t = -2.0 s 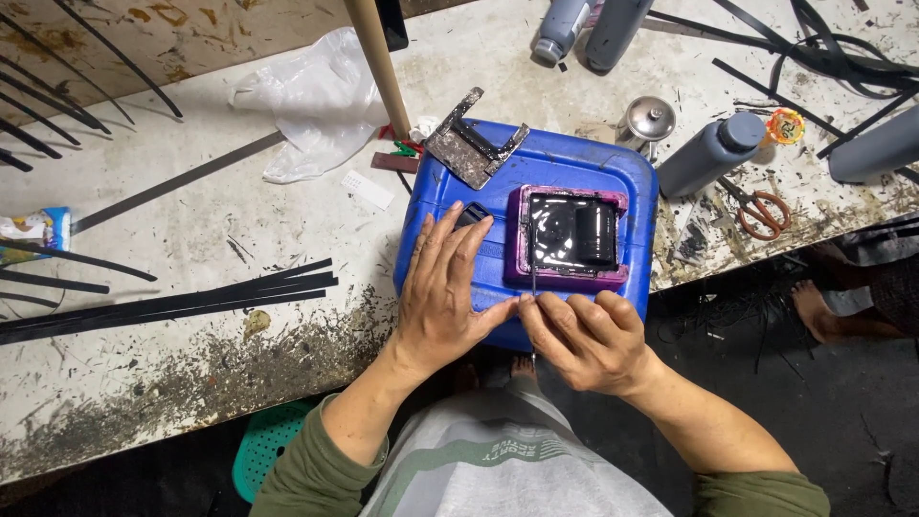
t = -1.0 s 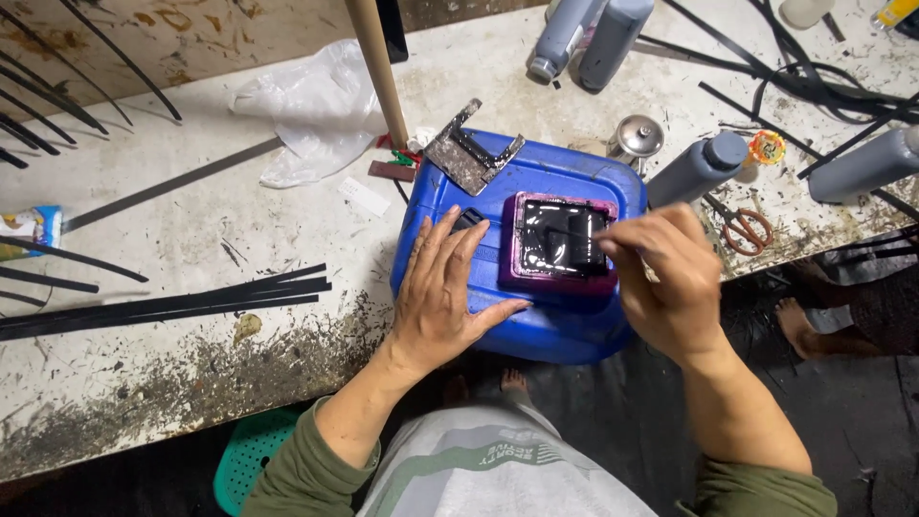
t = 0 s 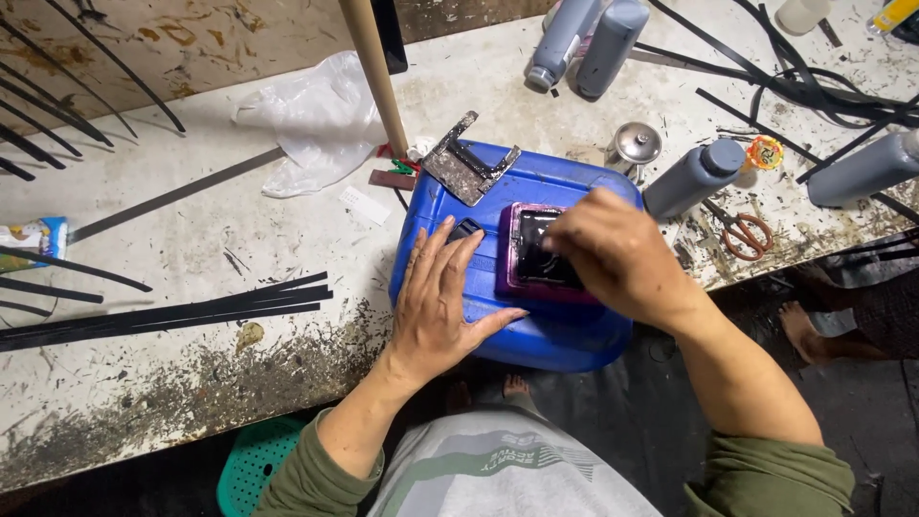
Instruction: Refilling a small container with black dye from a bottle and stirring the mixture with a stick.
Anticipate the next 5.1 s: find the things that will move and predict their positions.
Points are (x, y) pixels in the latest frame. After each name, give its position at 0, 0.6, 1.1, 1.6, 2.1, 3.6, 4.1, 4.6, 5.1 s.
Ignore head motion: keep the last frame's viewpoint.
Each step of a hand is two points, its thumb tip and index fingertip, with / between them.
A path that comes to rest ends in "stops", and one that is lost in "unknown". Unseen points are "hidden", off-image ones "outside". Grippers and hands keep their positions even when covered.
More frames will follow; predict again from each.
thin stirring stick: (557, 241) (584, 211) (579, 220) (556, 235) (581, 218) (596, 216) (582, 222) (649, 210) (640, 234)
right hand: (554, 237)/(550, 245) (573, 213)/(571, 217) (576, 221)/(569, 226) (555, 232)/(553, 235) (573, 221)/(569, 228) (572, 217)/(567, 221) (566, 218)/(577, 231) (623, 211)/(615, 224) (651, 228)/(642, 233)

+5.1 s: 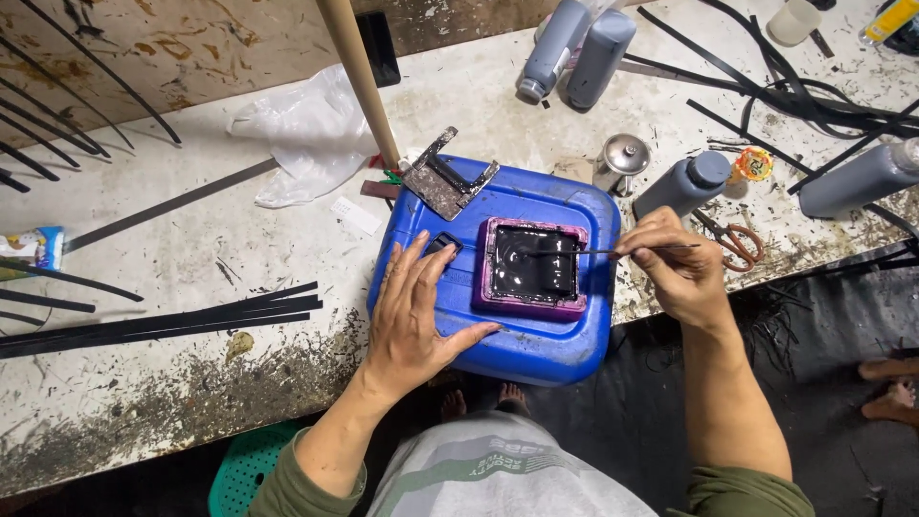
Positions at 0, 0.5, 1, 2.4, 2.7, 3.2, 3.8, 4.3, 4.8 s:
thin stirring stick: (615, 251) (601, 242) (626, 244) (572, 311) (603, 266) (584, 309) (567, 294) (587, 291) (589, 279)
right hand: (626, 246)/(617, 250) (622, 231)/(614, 235) (623, 240)/(618, 241) (567, 306)/(559, 308) (605, 264)/(589, 267) (583, 318)/(569, 319) (561, 293)/(554, 293) (580, 294)/(570, 295) (586, 275)/(574, 277)

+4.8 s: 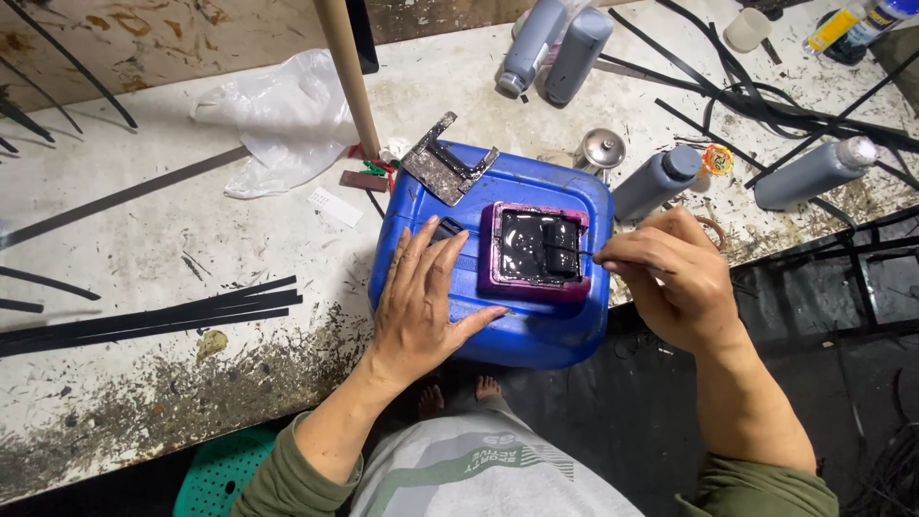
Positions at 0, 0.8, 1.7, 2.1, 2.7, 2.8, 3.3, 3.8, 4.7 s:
thin stirring stick: (603, 257) (682, 251) (629, 247) (611, 256) (603, 254) (602, 254) (629, 244) hidden hidden
left hand: (504, 314)/(466, 235) (508, 313)/(465, 239) (515, 277)/(443, 208) (517, 269)/(444, 206) (513, 264)/(441, 203) (511, 265)/(429, 208) (459, 234)/(412, 195) (411, 175)/(388, 157) (442, 183)/(454, 171)
right hand: (601, 254)/(589, 256) (690, 263)/(683, 248) (641, 247)/(636, 250) (623, 254)/(618, 253) (613, 252)/(609, 251) (612, 252)/(609, 250) (663, 213)/(648, 204) (654, 257)/(626, 235) (731, 263)/(730, 238)

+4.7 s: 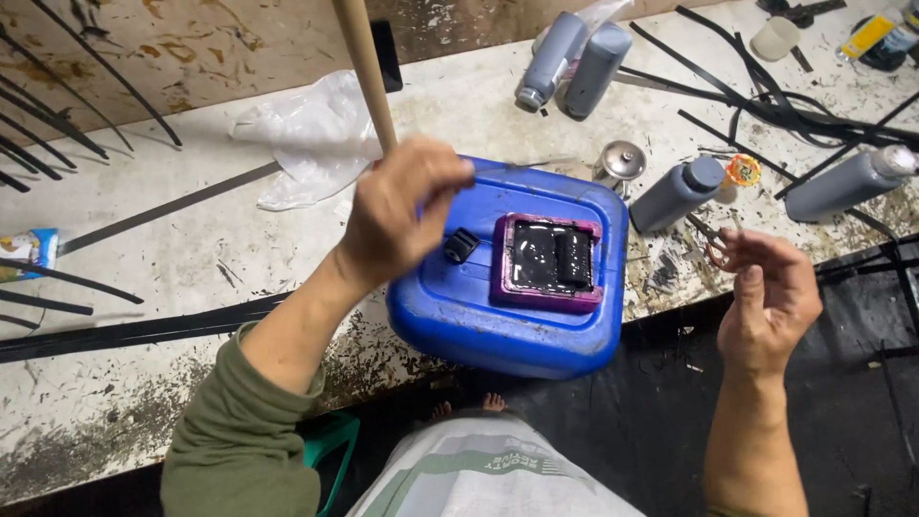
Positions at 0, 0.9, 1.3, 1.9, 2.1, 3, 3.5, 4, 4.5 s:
left hand: (454, 187)/(464, 175) (517, 290)/(515, 293) (519, 318)/(500, 202) (518, 300)/(508, 190) (520, 299)/(510, 191) (522, 298)/(513, 194) (522, 298)/(513, 194) (521, 299)/(510, 195) (516, 302)/(509, 201)
right hand: (746, 266)/(746, 241) (593, 315)/(599, 204) (591, 303)/(615, 202) (579, 309)/(605, 213) (582, 313)/(606, 214) (584, 316)/(602, 217) (586, 318)/(603, 214) (587, 321)/(608, 210) (589, 314)/(609, 209)

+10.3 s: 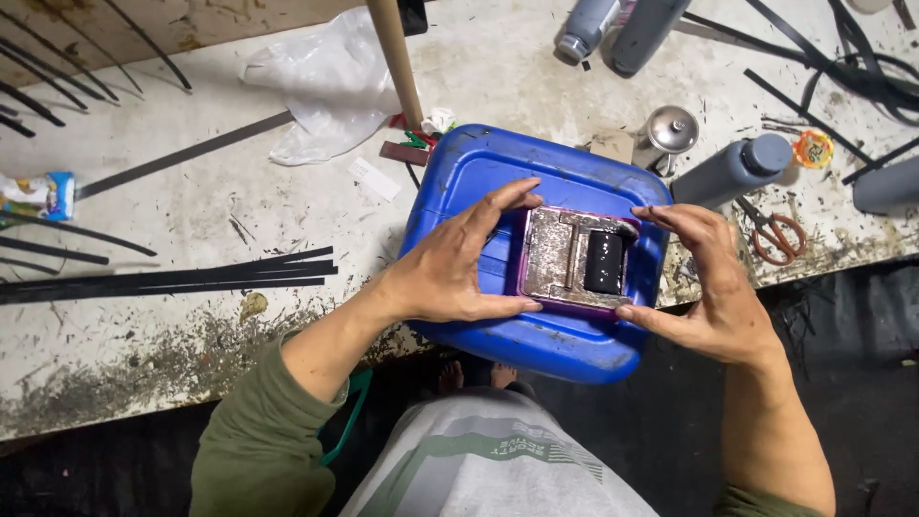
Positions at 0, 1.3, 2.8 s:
right hand: (621, 313)/(654, 213) (616, 314)/(651, 212) (767, 285)/(702, 207)

